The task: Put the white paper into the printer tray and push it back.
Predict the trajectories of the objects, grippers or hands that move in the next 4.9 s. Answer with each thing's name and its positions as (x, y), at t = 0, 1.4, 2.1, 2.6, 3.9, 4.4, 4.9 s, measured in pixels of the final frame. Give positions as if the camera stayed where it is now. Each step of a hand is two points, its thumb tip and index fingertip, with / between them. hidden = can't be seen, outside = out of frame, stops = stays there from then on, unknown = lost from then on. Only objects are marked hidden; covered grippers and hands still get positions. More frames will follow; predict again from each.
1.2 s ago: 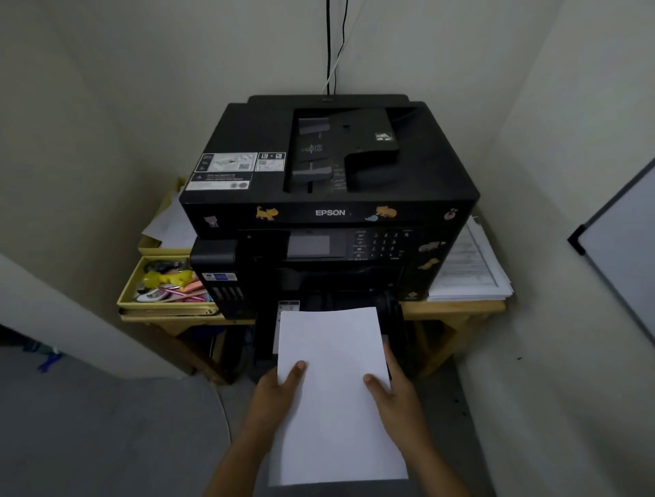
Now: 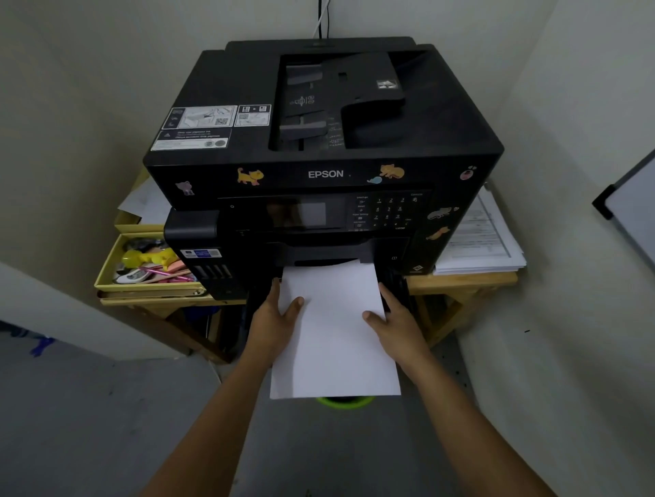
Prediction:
white paper stack: (333, 330) (331, 321) (330, 327) (330, 315) (330, 299) stops
left hand: (299, 296)/(274, 277) (284, 302)/(284, 286) (284, 308)/(281, 293) (285, 292)/(282, 280) (284, 296)/(274, 283) (286, 310)/(283, 298) (283, 314)/(282, 299)
right hand: (367, 311)/(375, 281) (373, 307)/(376, 286) (374, 317)/(381, 296) (372, 293)/(381, 276) (371, 288)/(374, 280) (378, 302)/(378, 287) (372, 304)/(377, 287)

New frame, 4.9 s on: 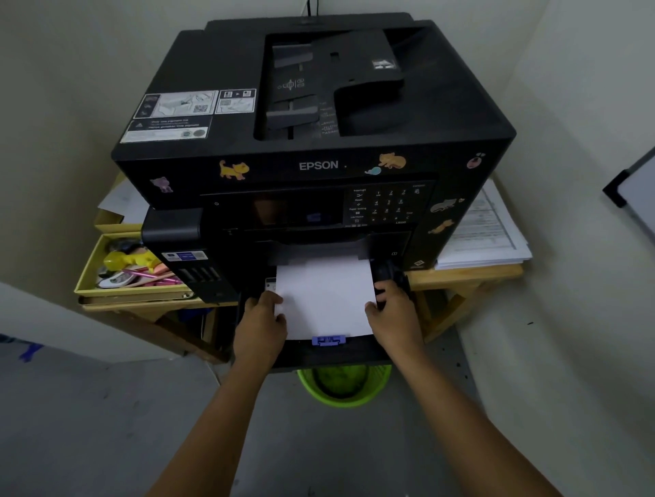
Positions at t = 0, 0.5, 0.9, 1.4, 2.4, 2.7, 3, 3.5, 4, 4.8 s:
black printer paper tray: (326, 330) (326, 330) (328, 330) (327, 304) (324, 270) (324, 268) (324, 268) (324, 266) (324, 267) (325, 258)
left hand: (278, 316)/(276, 300) (303, 336)/(290, 321) (301, 366)/(284, 341) (295, 334)/(283, 320) (298, 282)/(286, 290) (297, 277)/(286, 285) (298, 276)/(284, 282) (292, 287)/(273, 263) (286, 281)/(269, 270) (288, 270)/(269, 260)
right hand: (372, 303)/(377, 284) (361, 323)/(369, 301) (362, 362)/(373, 326) (358, 328)/(371, 305) (353, 282)/(377, 275) (353, 275)/(379, 272) (354, 275)/(381, 273) (354, 273)/(378, 259) (354, 273)/(381, 261) (351, 263)/(383, 258)

